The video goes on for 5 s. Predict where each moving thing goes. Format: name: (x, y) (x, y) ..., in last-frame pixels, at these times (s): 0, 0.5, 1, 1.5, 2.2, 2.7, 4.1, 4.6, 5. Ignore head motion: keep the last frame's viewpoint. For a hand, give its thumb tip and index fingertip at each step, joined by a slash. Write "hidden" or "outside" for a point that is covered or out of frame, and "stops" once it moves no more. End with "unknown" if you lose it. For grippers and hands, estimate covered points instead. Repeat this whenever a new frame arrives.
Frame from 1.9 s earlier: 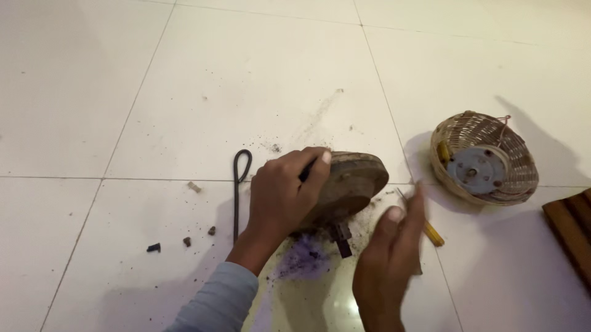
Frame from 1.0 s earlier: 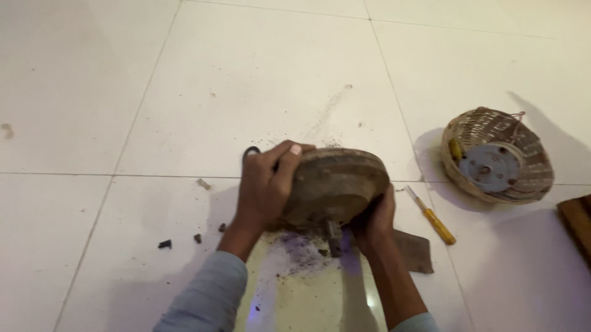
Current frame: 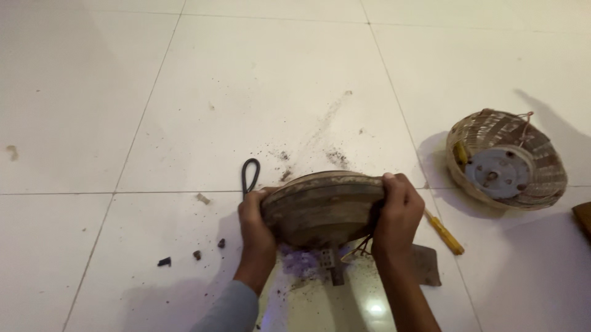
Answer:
left hand: (254, 191)/(279, 190) (258, 164)/(268, 181) (248, 182)/(276, 180) (254, 185)/(281, 184) (260, 175)/(285, 181) (266, 166)/(272, 201) (274, 186)/(275, 188) (275, 172)/(285, 193) (262, 164)/(273, 188)
right hand: (393, 174)/(385, 199) (386, 180)/(361, 178) (392, 187)/(372, 187) (399, 183)/(379, 197) (405, 178)/(385, 192) (420, 174)/(388, 202) (365, 184)/(355, 207) stops

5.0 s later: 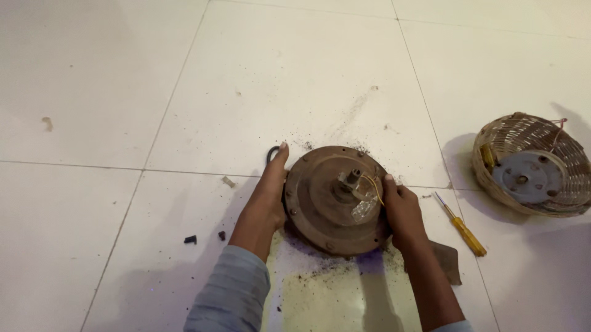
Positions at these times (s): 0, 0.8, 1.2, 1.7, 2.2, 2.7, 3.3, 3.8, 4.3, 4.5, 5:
dark sandpaper piece: (444, 262) (407, 247) (430, 243) (393, 255) (373, 241) (354, 265) (371, 256) (372, 264) (386, 240) (365, 253) (367, 255)
left hand: (284, 148)/(291, 174) (335, 214)/(315, 175) (334, 236)/(315, 177) (333, 230)/(312, 173) (334, 252)/(317, 187) (331, 250)/(320, 187) (330, 249)/(317, 188) (329, 244)/(317, 185) stops
right hand: (387, 175)/(376, 197) (401, 264)/(425, 245) (413, 229)/(420, 251) (371, 253)/(403, 230) (365, 248)/(376, 225) (355, 267)/(355, 239) (374, 261)/(369, 236) (363, 263)/(357, 237) (377, 252)/(375, 237) (358, 261)/(357, 243) (369, 259)/(365, 234)

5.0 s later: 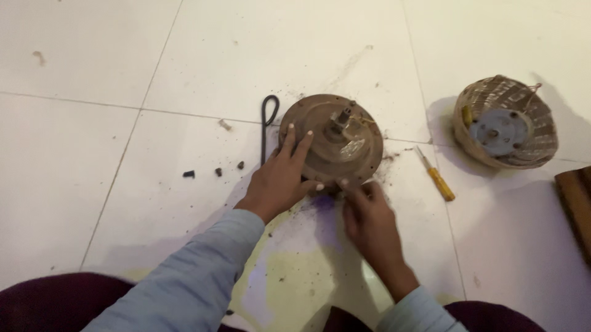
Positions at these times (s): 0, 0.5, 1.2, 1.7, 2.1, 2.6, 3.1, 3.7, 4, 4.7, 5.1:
dark sandpaper piece: (352, 187) (359, 181) (368, 177) (370, 174) (350, 182) (366, 175) (353, 181) (342, 182) (370, 174) (350, 179) (341, 186)
right hand: (353, 198)/(351, 177) (359, 195)/(356, 172) (356, 195)/(356, 172) (353, 194)/(353, 172) (343, 196)/(343, 172) (348, 194)/(350, 174) (342, 198)/(343, 185) (334, 195)/(332, 177) (355, 190)/(352, 169) (342, 195)/(337, 175) (344, 195)/(340, 177)

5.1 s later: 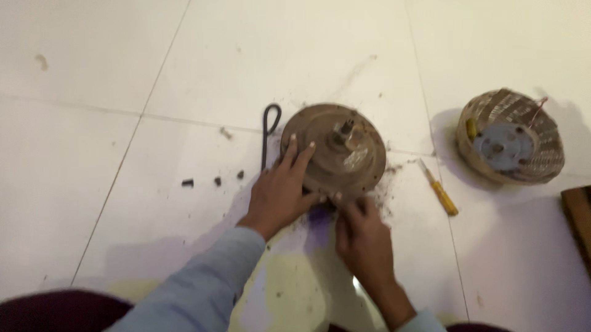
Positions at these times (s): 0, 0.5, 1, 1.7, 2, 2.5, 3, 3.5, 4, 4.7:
dark sandpaper piece: (347, 201) (347, 203) (345, 200) (376, 186) (383, 179) (353, 189) (351, 189) (346, 191) (379, 184) (345, 190)
left hand: (324, 198)/(309, 142) (324, 197)/(309, 142) (324, 195)/(307, 142) (333, 189)/(305, 136) (327, 188)/(301, 140) (300, 156)/(275, 120) (322, 183)/(285, 132) (322, 182)/(284, 133) (313, 172)/(287, 136) (294, 160)/(291, 139)
right hand: (350, 211)/(346, 192) (349, 214)/(346, 193) (347, 208)/(344, 186) (373, 196)/(376, 182) (375, 191)/(384, 166) (348, 203)/(348, 182) (360, 199)/(354, 179) (348, 201)/(345, 186) (358, 194)/(353, 180) (337, 197)/(339, 180)

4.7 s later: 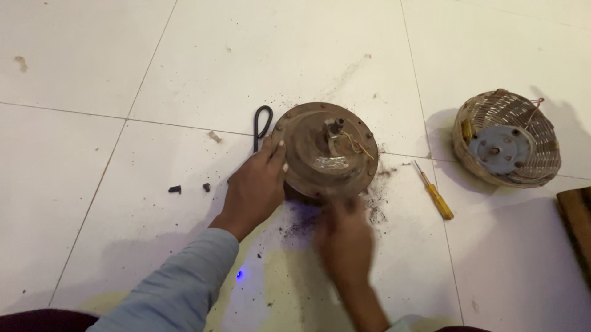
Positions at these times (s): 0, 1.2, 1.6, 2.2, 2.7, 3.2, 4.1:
dark sandpaper piece: (337, 198) (373, 190) (326, 197) (340, 196) (345, 193) (349, 194) (341, 192)
left hand: (284, 168)/(281, 145) (285, 168)/(284, 147) (286, 169)/(284, 148) (285, 169)/(284, 148) (284, 169)/(283, 147) (287, 170)/(285, 148) (280, 156)/(283, 136)
right hand: (329, 206)/(330, 189) (350, 204)/(345, 184) (322, 212)/(323, 195) (341, 211)/(339, 195) (338, 209)/(337, 196) (339, 212)/(339, 195) (328, 218)/(326, 198)

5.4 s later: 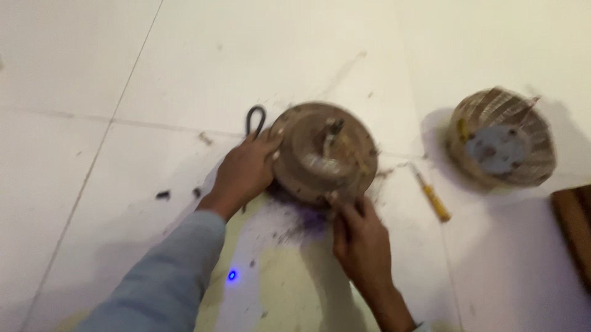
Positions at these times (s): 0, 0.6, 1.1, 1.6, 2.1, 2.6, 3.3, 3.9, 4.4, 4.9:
dark sandpaper piece: (344, 199) (364, 185) (349, 198) (385, 194) (362, 193) (372, 193) (361, 185) (386, 186) (388, 179) (386, 187)
black looped metal rod: (252, 130) (252, 130) (252, 130) (252, 130) (252, 130) (252, 130) (252, 130) (252, 130) (250, 158) (240, 143)
left hand: (274, 154)/(280, 135) (273, 153)/(283, 134) (273, 152)/(283, 133) (271, 147)/(282, 128) (269, 145)/(279, 124) (274, 145)/(283, 127) (270, 150)/(279, 132) (276, 145)/(282, 127) (258, 164)/(243, 164) (241, 132)/(244, 134)
right hand: (349, 213)/(344, 191) (343, 215)/(339, 193) (341, 211)/(340, 190) (378, 202)/(376, 195) (370, 205)/(364, 188) (370, 212)/(371, 199) (366, 198)/(364, 188) (409, 179)/(421, 167) (383, 196)/(384, 180) (410, 180)/(402, 166)

